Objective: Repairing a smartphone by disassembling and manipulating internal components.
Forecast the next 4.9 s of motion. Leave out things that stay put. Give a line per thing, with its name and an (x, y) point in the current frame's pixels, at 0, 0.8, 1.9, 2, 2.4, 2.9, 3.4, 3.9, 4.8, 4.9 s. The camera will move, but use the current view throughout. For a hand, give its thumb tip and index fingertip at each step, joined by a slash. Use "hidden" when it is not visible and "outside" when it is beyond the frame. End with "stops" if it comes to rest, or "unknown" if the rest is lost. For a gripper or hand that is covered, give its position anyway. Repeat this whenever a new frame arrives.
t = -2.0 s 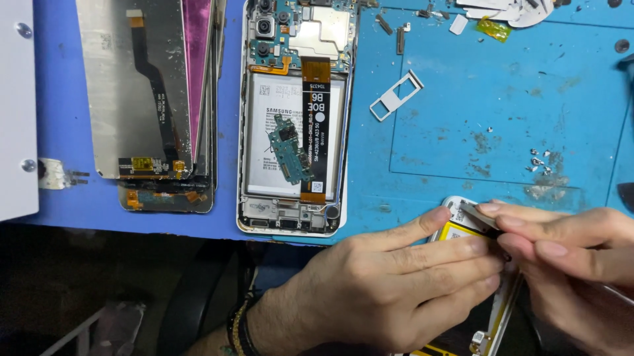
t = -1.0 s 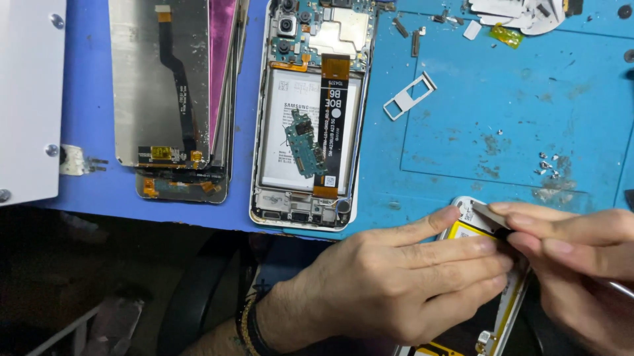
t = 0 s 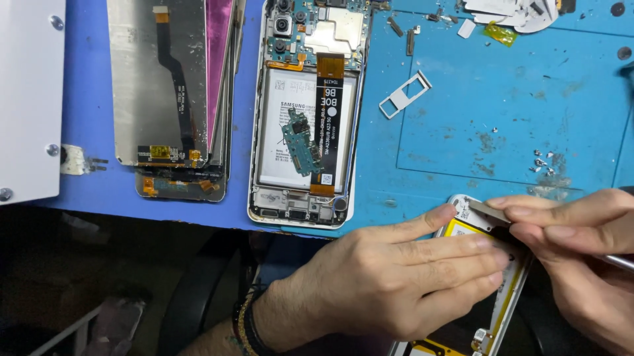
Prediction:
metal flat-blade pry tool: (552, 234) (547, 244) (541, 246) (549, 247) (537, 248) (546, 242) (549, 244) (548, 243) (540, 246) (548, 246)
right hand: (522, 235)/(542, 240) (514, 231)/(514, 238) (512, 236)/(510, 238) (516, 238)/(518, 245) (507, 245)/(533, 246) (517, 242)/(548, 253) (522, 245)/(553, 243) (524, 244)/(552, 241) (517, 244)/(537, 254) (520, 245)/(537, 251)

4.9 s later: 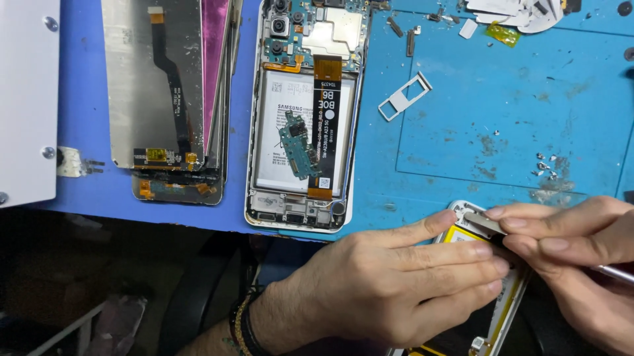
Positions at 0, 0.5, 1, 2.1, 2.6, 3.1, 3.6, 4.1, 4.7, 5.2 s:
right hand: (521, 246)/(537, 253) (516, 242)/(536, 253) (503, 249)/(538, 259) (511, 245)/(509, 246) (515, 245)/(536, 257) (509, 246)/(503, 240) (507, 242)/(529, 251) (517, 235)/(505, 228) (513, 235)/(532, 252) (509, 236)/(536, 247)

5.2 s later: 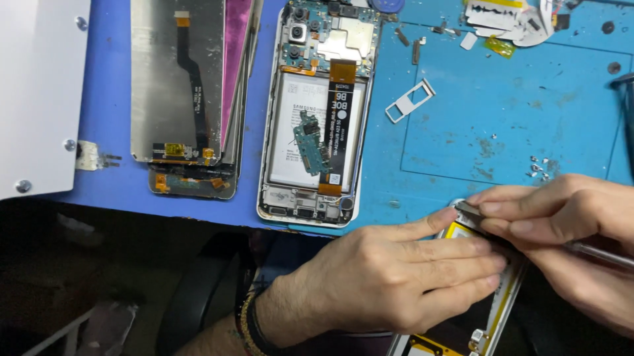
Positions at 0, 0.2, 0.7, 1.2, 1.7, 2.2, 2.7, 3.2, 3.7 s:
white smartphone with yellow-edged battery: (459, 294) (462, 296) (471, 301) (468, 298) (467, 300) (466, 294) (476, 309) (570, 348) (510, 275)
metal flat-blade pry tool: (543, 236) (597, 201) (536, 182) (495, 206) (502, 191) outside (621, 164) hidden hidden
left hand: (473, 284)/(494, 274) (475, 288)/(499, 276) (477, 285)/(509, 275) (476, 283)/(507, 271) (477, 287)/(500, 275) (478, 285)/(504, 272) outside outside (503, 317)/(517, 306)
right hand: (506, 236)/(531, 246) (606, 201)/(591, 185) (486, 212)/(467, 198) (490, 196)/(474, 187) (484, 198)/(486, 192) (599, 156)/(586, 162) (527, 182)/(592, 176) outside (573, 295)/(580, 269)

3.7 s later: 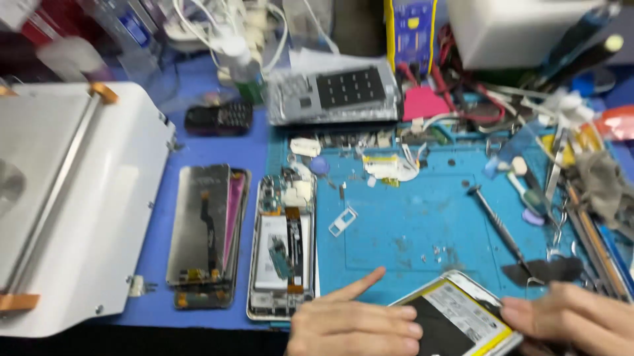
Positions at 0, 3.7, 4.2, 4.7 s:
white smartphone with yellow-edged battery: (436, 331) (432, 273) (432, 267) (423, 294)
left hand: (394, 355)/(409, 347) (419, 279)/(446, 276) (420, 266)/(431, 245) (426, 308)/(440, 300)

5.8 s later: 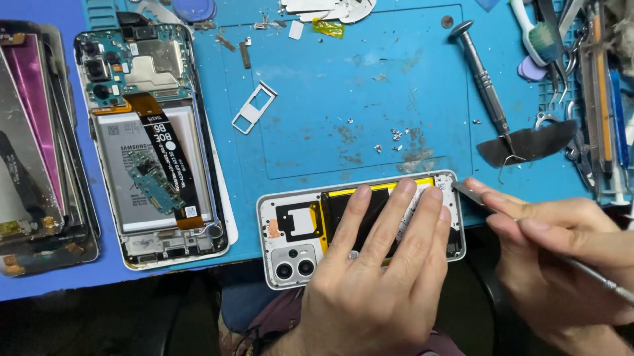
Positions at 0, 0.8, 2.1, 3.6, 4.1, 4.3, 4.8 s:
white smartphone with yellow-edged battery: (362, 229) (358, 244) (366, 245) (365, 242) stops
metal flat-blade pry tool: (548, 246) (533, 234) (529, 230) (520, 228) (516, 218) (525, 222) (518, 225)
left hand: (441, 240)/(445, 207) (434, 243)/(438, 219) (439, 247)/(443, 224) (437, 251)/(440, 217) (437, 253)/(440, 216) (438, 248)/(442, 214) (435, 246)/(439, 213)
right hand: (498, 208)/(505, 232) (495, 212)/(493, 225) (498, 217)/(503, 224) (492, 219)/(496, 217) (487, 210)/(504, 213) (495, 211)/(507, 214) (489, 214)/(499, 219)

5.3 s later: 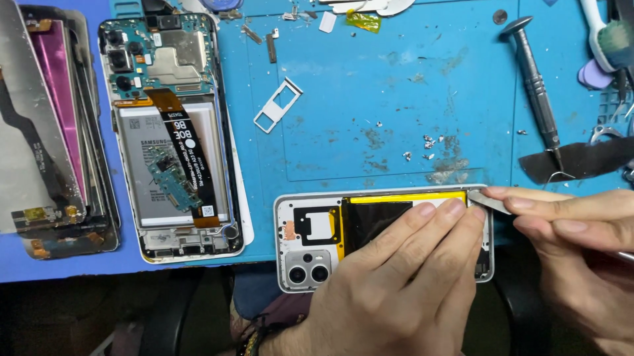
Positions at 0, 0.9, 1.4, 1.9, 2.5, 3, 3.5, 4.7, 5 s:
white smartphone with yellow-edged battery: (383, 238) (386, 238) (387, 239) (388, 239) (387, 238) (386, 239) (388, 239) (401, 246) (397, 247)
metal flat-blade pry tool: (562, 231) (562, 235) (564, 237) (562, 239) (556, 235) (558, 235) (561, 238) (561, 171) (513, 218)
left hand: (471, 259)/(482, 225) (476, 260)/(485, 223) (476, 263)/(484, 225) (473, 263)/(485, 226) (475, 258)/(484, 225) (475, 259)/(484, 225) (475, 265)/(485, 223) (477, 270)/(494, 236) (474, 267)/(490, 237)
right hand: (538, 222)/(571, 220) (527, 228)/(524, 223) (528, 222)/(526, 220) (523, 226)/(520, 222) (524, 222)/(531, 226) (527, 226)/(527, 219) (529, 224)/(526, 219) (499, 199)/(487, 182) (519, 188)/(500, 181)

